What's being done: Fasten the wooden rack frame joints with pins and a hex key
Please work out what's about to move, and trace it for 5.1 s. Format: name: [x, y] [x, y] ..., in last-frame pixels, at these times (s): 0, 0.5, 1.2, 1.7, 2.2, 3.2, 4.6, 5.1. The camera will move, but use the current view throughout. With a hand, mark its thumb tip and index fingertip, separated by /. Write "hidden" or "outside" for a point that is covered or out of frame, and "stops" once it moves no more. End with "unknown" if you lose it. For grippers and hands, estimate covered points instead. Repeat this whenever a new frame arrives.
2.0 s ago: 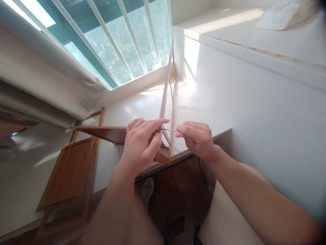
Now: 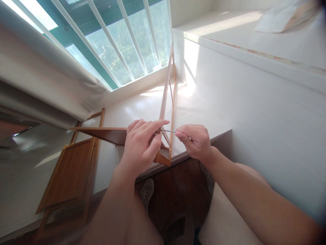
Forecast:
right hand: [176, 135]/[179, 141] [176, 134]/[180, 143] [177, 132]/[182, 144] [178, 133]/[177, 138] [180, 134]/[175, 139] [182, 132]/[172, 135] [178, 135]/[175, 139] [177, 133]/[177, 143]

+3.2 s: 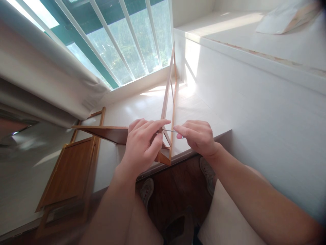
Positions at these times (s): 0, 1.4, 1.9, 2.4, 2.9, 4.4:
right hand: [183, 132]/[174, 135] [179, 134]/[177, 138] [178, 133]/[178, 142] [177, 132]/[179, 142] [180, 134]/[177, 143] [177, 127]/[179, 146]

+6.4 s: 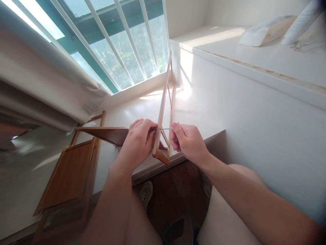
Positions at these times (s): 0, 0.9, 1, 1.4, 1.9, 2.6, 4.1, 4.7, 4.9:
metal hex key: [168, 129] [167, 129] [167, 129] [168, 130] [169, 130] [174, 146] [168, 145] [175, 144] [186, 138]
wooden rack side frame: [167, 111] [166, 111] [166, 110] [166, 110] [167, 111] [168, 109] [170, 114] [176, 116] [184, 108]
wooden shelf panel: [119, 137] [118, 137] [118, 137] [118, 137] [120, 137] [121, 135] [118, 141] [141, 144] [150, 141]
left hand: [154, 131]/[156, 131] [153, 130]/[156, 130] [153, 131]/[156, 130] [154, 131]/[157, 131] [155, 131]/[158, 132] [153, 131]/[156, 130] [157, 136]/[154, 137] [148, 139]/[149, 128] [118, 141]/[116, 132]
right hand: [172, 122]/[173, 141] [171, 131]/[171, 136] [172, 130]/[171, 135] [173, 132]/[173, 140] [178, 124]/[173, 142] [176, 145]/[179, 152] [168, 148]/[169, 155] [177, 143]/[177, 148] [189, 135]/[186, 138]

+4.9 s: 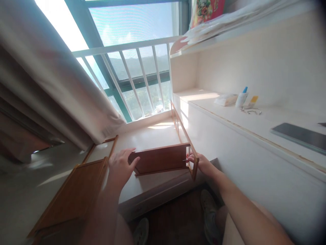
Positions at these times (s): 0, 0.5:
wooden shelf panel: [159, 159] [164, 169]
left hand: [138, 157]/[137, 150] [133, 167]/[134, 164]
right hand: [187, 158]/[186, 161] [207, 152]/[205, 156]

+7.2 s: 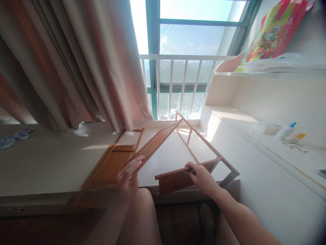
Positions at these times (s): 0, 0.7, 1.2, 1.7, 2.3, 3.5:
wooden rack side frame: [202, 147] [199, 149] [199, 148] [200, 148] [203, 148] [195, 146]
wooden shelf panel: [182, 179] [174, 177] [172, 175] [172, 175] [179, 172] [179, 172]
wooden shelf panel: [153, 146] [154, 139] [155, 140] [159, 141] [162, 143] [170, 138]
left hand: [138, 170]/[140, 162] [138, 136]/[137, 133] [139, 133]/[139, 131] [143, 134]/[142, 132] [145, 138]/[145, 137] [153, 134]/[150, 131]
right hand: [188, 172]/[185, 171] [178, 170]/[175, 168] [175, 169]/[172, 166] [178, 171]/[175, 161] [215, 134]/[212, 137] [187, 130]/[187, 132]

